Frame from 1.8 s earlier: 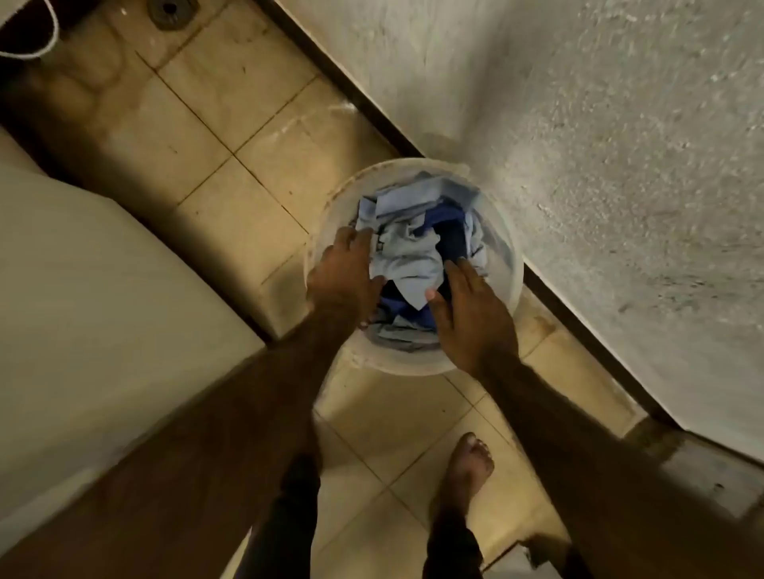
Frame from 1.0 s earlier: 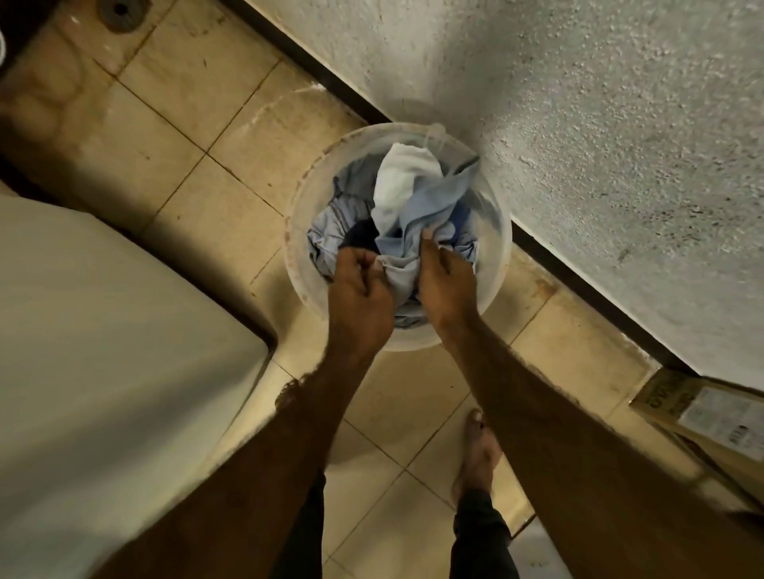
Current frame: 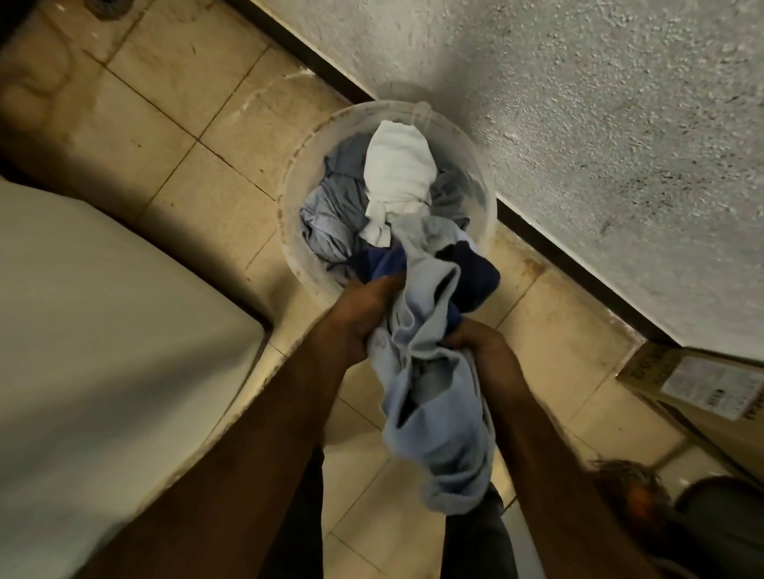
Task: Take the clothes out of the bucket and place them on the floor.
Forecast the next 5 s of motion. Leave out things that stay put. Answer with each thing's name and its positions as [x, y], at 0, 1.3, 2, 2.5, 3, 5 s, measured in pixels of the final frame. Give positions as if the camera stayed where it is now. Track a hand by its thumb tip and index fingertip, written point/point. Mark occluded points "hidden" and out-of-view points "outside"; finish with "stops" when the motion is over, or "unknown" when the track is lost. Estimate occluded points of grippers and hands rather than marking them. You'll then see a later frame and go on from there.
light blue and navy garment: [430, 352] [367, 402] [359, 370] stops
white cloth: [398, 174] [398, 174] [398, 174] [398, 174] [398, 171] [574, 346]
left hand: [402, 277]/[403, 280] [371, 393]/[372, 351] [341, 326]/[341, 314] [366, 268]/[370, 254] [354, 260]/[353, 251] [583, 288]/[571, 312]
right hand: [434, 342]/[415, 334] [387, 341]/[373, 352] [387, 326]/[381, 334] [382, 241]/[388, 234] [376, 212]/[384, 225] [593, 361]/[610, 351]

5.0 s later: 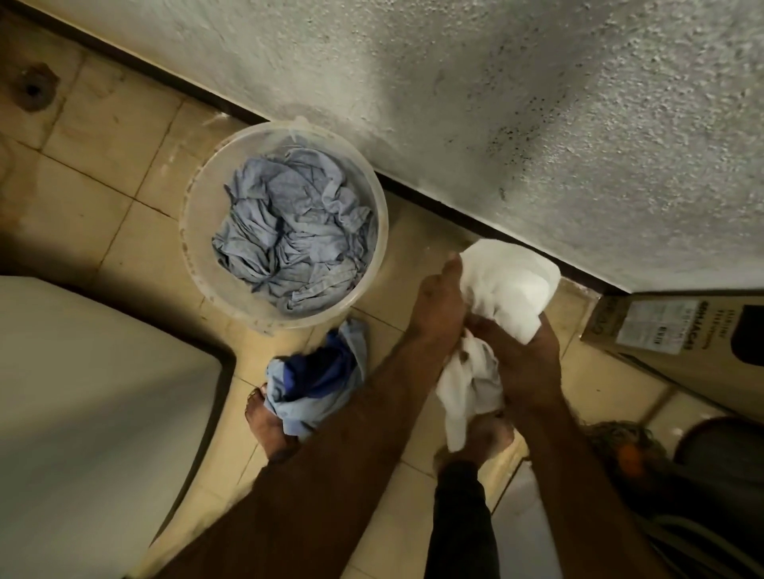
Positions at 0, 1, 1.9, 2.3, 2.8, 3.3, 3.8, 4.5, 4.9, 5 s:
white cloth: [495, 313] [354, 315] stops
large gray cloth: [294, 229] [314, 227] [321, 225] [315, 234] [307, 227] [309, 218] [314, 178] [320, 229] [321, 245] [322, 255]
left hand: [455, 252]/[466, 278] [271, 268]/[265, 267] [249, 240]/[249, 230] [217, 228]/[246, 233] [231, 283]/[239, 270] [286, 286]/[269, 255] [220, 242]/[206, 207] [227, 206]/[240, 216] [228, 205]/[238, 218] [206, 199]/[233, 214]
right hand: [476, 320]/[479, 305] [349, 268]/[353, 260] [296, 252]/[298, 235] [271, 278]/[288, 216] [240, 243]/[246, 221] [283, 196]/[309, 195] [260, 203]/[269, 202] [262, 186]/[289, 191] [259, 235]/[275, 218] [264, 219]/[278, 205]

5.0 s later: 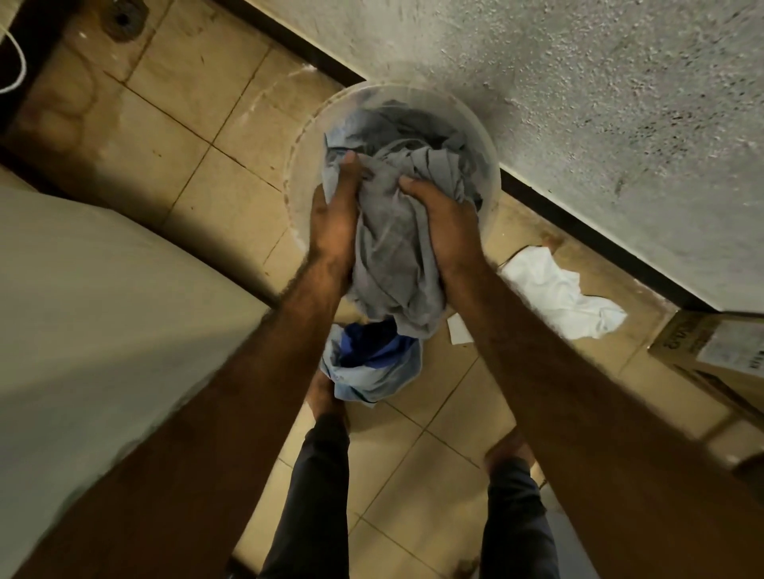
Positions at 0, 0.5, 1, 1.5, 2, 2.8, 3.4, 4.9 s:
large gray cloth: [398, 227] [395, 264] [394, 240] [366, 246] [372, 294] [363, 308] [367, 308] [341, 340]
left hand: [361, 149]/[360, 171] [363, 214]/[372, 224] [328, 200]/[342, 204] [275, 249]/[320, 230] [291, 320]/[349, 334] [307, 434]/[317, 425] [325, 308]/[338, 299] [315, 285]/[315, 279]
right hand: [402, 180]/[409, 167] [425, 182]/[420, 202] [441, 227]/[444, 226] [376, 222]/[391, 220] [374, 321]/[370, 322] [363, 294]/[383, 295] [328, 417]/[337, 433] [348, 392]/[348, 403]

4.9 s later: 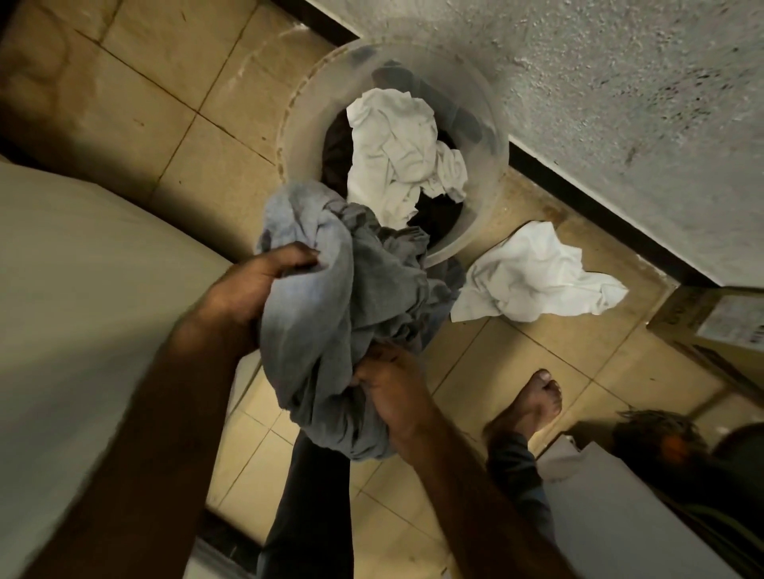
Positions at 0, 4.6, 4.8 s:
large gray cloth: [344, 316] [382, 344] [382, 344]
white cloth: [396, 153] [547, 250] [548, 261]
left hand: [317, 258]/[316, 252] [544, 254]/[526, 244] [556, 272]/[538, 270]
right hand: [351, 370]/[352, 380] [574, 260]/[573, 260] [594, 268]/[587, 273]

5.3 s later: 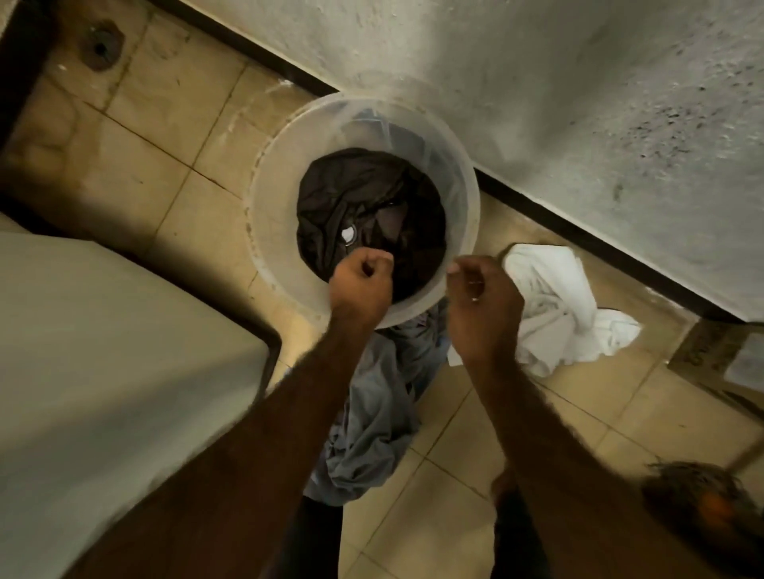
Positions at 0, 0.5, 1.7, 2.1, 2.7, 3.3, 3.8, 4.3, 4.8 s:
dark brown garment: [371, 217] [370, 210] [359, 238] [358, 247] [375, 266] [339, 268] [344, 328] [367, 283] [353, 288]
left hand: [385, 258]/[390, 266] [344, 237]/[333, 237] [316, 240]/[337, 255] [322, 216]/[335, 238] [368, 264]/[360, 262] [260, 195]/[282, 208] [318, 275]/[306, 292] [323, 296]/[322, 277] [280, 240]/[322, 254]
right hand: [456, 265]/[454, 262] [370, 238]/[373, 237] [374, 234]/[367, 229] [362, 259]/[367, 234] [363, 301]/[355, 296] [255, 396]/[271, 369] [192, 518]/[213, 456] [383, 323]/[415, 298] [379, 232]/[371, 233]

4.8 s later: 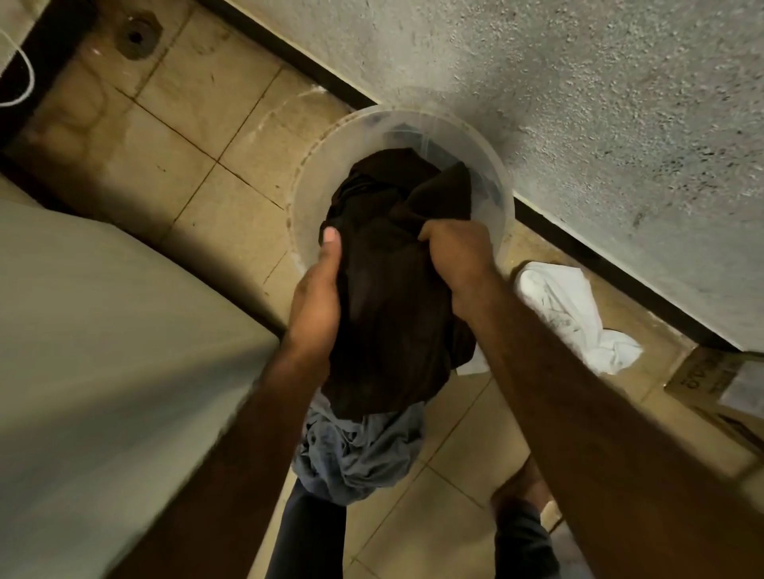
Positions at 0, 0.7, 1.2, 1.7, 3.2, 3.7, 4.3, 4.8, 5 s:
dark brown garment: [394, 286] [389, 295] [388, 314] [391, 327] [359, 356] [353, 352] [353, 360] [346, 367] [344, 377]
left hand: [342, 234]/[367, 252] [383, 240]/[393, 250] [407, 227]/[355, 235] [380, 252]/[393, 266] [361, 260]/[307, 252] [360, 310]/[365, 303] [378, 260]/[347, 267] [364, 297]/[365, 298] [371, 323]/[377, 331]
right hand: [424, 236]/[418, 236] [395, 206]/[427, 196] [405, 262]/[395, 270] [390, 224]/[420, 223] [381, 315]/[373, 323] [387, 318]/[376, 319] [375, 318]/[366, 301] [387, 292]/[411, 297] [384, 306]/[397, 285]

